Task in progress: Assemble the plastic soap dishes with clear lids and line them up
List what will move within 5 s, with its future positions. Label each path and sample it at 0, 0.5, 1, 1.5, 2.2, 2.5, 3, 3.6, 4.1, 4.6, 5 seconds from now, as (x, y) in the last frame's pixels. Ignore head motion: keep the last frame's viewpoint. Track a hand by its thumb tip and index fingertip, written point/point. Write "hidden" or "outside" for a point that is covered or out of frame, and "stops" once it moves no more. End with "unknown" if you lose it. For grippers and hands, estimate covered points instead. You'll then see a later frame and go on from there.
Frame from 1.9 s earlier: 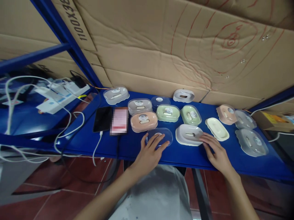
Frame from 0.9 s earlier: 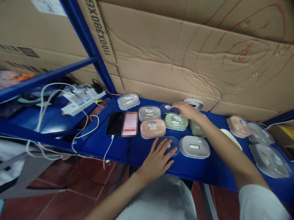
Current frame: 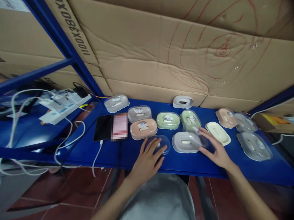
gray soap dish body: (186, 142) (182, 147) (180, 156) (180, 157) (181, 154) (184, 137) (167, 126) stops
gray soap dish body: (183, 102) (183, 102) (183, 102) (183, 102) (183, 102) (183, 102) (183, 102) (183, 102) (181, 102) (197, 148) (173, 153)
cream soap dish base: (218, 133) (218, 133) (218, 133) (218, 133) (218, 133) (218, 133) (218, 139) (176, 149) (174, 150) (173, 151) (167, 160)
clear lid with sticker: (198, 137) (182, 144) (180, 154) (180, 155) (181, 152) (185, 135) (167, 124) stops
clear lid with sticker: (158, 145) (158, 145) (158, 145) (158, 145) (158, 145) (157, 141) (162, 148) (146, 146) stops
left hand: (162, 156)/(167, 146) (162, 155)/(164, 144) (163, 155)/(163, 143) (177, 174)/(178, 156) (176, 167)/(178, 155) (160, 154)/(161, 145) (161, 158)/(164, 150) (166, 164)/(172, 156) (166, 164)/(171, 159) (166, 163)/(169, 158) (161, 159)/(165, 155)
right hand: (198, 146)/(197, 132) (193, 156)/(187, 145) (190, 166)/(184, 157) (189, 168)/(183, 159) (189, 166)/(184, 155) (188, 148)/(186, 135) (216, 151)/(216, 143) (187, 151)/(180, 142) (187, 100)/(189, 98) (200, 155)/(204, 151) (174, 163)/(174, 152)

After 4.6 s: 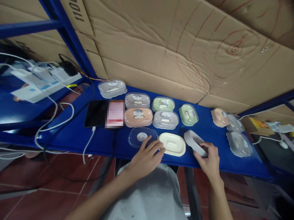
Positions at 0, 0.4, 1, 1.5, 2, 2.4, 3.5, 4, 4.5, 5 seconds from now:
gray soap dish body: (196, 143) (174, 145) (171, 142) (173, 139) (170, 140) (170, 141) (177, 104) (170, 95) stops
cream soap dish base: (172, 144) (166, 152) hidden hidden hidden hidden hidden hidden hidden hidden
clear lid with sticker: (142, 137) (142, 137) (143, 137) (171, 137) (169, 138) (169, 138) (177, 101) (170, 93) stops
left hand: (162, 155)/(166, 151) (158, 151)/(162, 147) (144, 147)/(145, 133) (172, 147)/(173, 135) (164, 150)/(171, 139) (164, 150)/(169, 140) (151, 124)/(149, 113) (152, 120)/(149, 105) (160, 114)/(164, 108) (159, 107)/(160, 98)
right hand: (195, 150)/(199, 146) (170, 155)/(171, 145) (169, 155)/(168, 141) (177, 148)/(179, 132) (175, 150)/(177, 135) (175, 150)/(177, 136) (178, 111)/(182, 99) (171, 122)/(176, 103) (184, 115)/(189, 107) (186, 111)/(189, 105)

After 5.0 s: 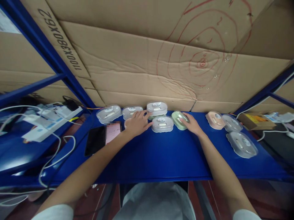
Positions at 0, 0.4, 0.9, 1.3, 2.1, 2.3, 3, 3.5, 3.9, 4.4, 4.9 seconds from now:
gray soap dish body: (162, 124) (162, 124) (162, 124) (162, 124) (166, 134) (164, 132) (168, 128) (167, 140) (167, 140) (167, 143) (165, 134)
gray soap dish body: (157, 109) (160, 109) (160, 109) (173, 111) (173, 111) (173, 111) (173, 111) (171, 109) (171, 109) (172, 110) (172, 118)
cream soap dish base: hidden hidden hidden hidden hidden hidden hidden hidden hidden (167, 115) (167, 125)
clear lid with sticker: (162, 122) (162, 122) (162, 122) (162, 122) (165, 132) (164, 130) (169, 125) (181, 130) stops
clear lid with sticker: (157, 107) (160, 107) (160, 106) (157, 108) (152, 110) (151, 110) (154, 111) stops
green soap dish body: (180, 120) (179, 120) (179, 120) (177, 119) (188, 119) stops
peach soap dish body: (215, 120) (213, 118) (193, 118) (197, 117) stops
clear lid with sticker: (182, 118) (188, 117) hidden hidden hidden hidden hidden hidden hidden hidden hidden
clear lid with sticker: (217, 119) (214, 116) (202, 116) (208, 119) stops
left hand: (152, 123)/(152, 114) (155, 111)/(156, 105) (155, 108)/(155, 106) (148, 108)/(150, 107) (155, 120)/(156, 112) (154, 118)/(156, 111) (157, 121)/(160, 118) (156, 118)/(160, 115) (157, 114)/(162, 112) (176, 158)/(177, 143) (172, 145)/(174, 136)
right hand: (180, 120)/(181, 114) (208, 114)/(214, 111) (201, 114)/(201, 112) (179, 124)/(177, 118) (173, 129)/(168, 127) (163, 143)/(161, 135) (175, 128)/(166, 123) (170, 112)/(168, 110) (168, 114)/(168, 109) (168, 110)/(167, 108) (179, 117)/(175, 117)

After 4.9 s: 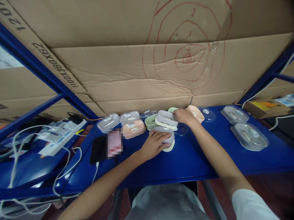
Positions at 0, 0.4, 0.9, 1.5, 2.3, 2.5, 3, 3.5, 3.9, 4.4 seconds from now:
gray soap dish body: (162, 136) (153, 134) (152, 141) stops
gray soap dish body: (167, 119) (164, 128) stops
green soap dish body: (151, 122) (151, 122) (151, 122) (151, 122) (151, 122) (151, 122) (151, 122) (151, 122) (147, 120) (157, 119)
peach soap dish body: (134, 129) (134, 129) (134, 128) (134, 129) (136, 127) (138, 126) (141, 131) stops
left hand: (170, 145)/(172, 136) (163, 143)/(162, 145) (130, 131)/(137, 127) (135, 126)/(134, 124) (136, 130)/(140, 125) (140, 133)/(145, 128) (137, 133)/(135, 117) (135, 129)/(136, 124) (124, 127)/(126, 127) (110, 125)/(115, 120)
right hand: (177, 116)/(174, 117) (177, 117)/(173, 115) (172, 115)/(173, 115) (181, 120)/(175, 117) (178, 113)/(173, 110) (169, 111)/(163, 108) (133, 112)/(132, 114) (143, 116)/(141, 118) (155, 121)/(156, 121) (133, 119)/(127, 112)

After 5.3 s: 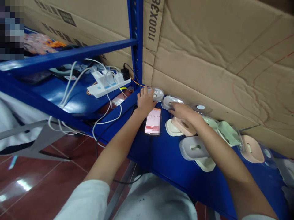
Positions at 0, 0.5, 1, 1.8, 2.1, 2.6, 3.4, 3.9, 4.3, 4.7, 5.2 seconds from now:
gray soap dish body: (194, 148) (194, 148) (194, 148) (194, 148) (194, 148) (194, 148) (205, 164) (215, 158) (217, 156) (219, 161) (219, 161)
peach soap dish body: (251, 149) (251, 149) (251, 149) (251, 149) (251, 149) (251, 149) (255, 148) (244, 137) (264, 157) stops
gray soap dish body: (172, 103) (181, 103) (184, 105) (196, 103) (202, 106) (203, 110) stops
gray soap dish body: (155, 95) (158, 97) (160, 95) (185, 111) stops
gray soap dish body: outside outside outside outside outside outside outside outside (290, 170) (288, 170) hidden
left hand: (155, 102)/(153, 91) (157, 102)/(155, 91) (160, 99)/(156, 90) (181, 105)/(181, 97) (171, 99)/(170, 91) (174, 105)/(174, 95) (195, 178)/(206, 174) (199, 168)/(210, 166) (205, 174)/(212, 171) (205, 175)/(212, 172) (213, 172)/(223, 168)
right hand: (169, 111)/(170, 107) (183, 106)/(182, 107) (184, 103)/(181, 96) (208, 101)/(206, 96) (213, 108)/(215, 103) unknown

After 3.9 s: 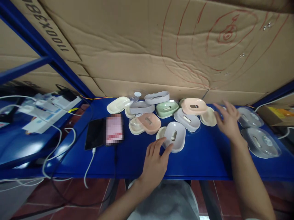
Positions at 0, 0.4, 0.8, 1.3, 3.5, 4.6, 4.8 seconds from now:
peach soap dish body: (194, 106) (209, 116) stops
gray soap dish body: (249, 117) (243, 115) (242, 116) hidden (177, 107) (179, 121) (180, 119)
gray soap dish body: (261, 142) (261, 142) (261, 142) (261, 142) (261, 142) (240, 125) (202, 122)
cream soap dish base: hidden hidden hidden hidden (166, 112) (152, 120) (152, 120)
left hand: (164, 152)/(172, 145) (170, 154)/(175, 149) (170, 155)/(175, 150) (171, 150)/(176, 143) (170, 120)/(166, 98) (177, 130)/(179, 113) (181, 138)/(175, 104)
right hand: (216, 113)/(215, 105) (234, 120)/(249, 115) (232, 119)/(245, 114) unknown

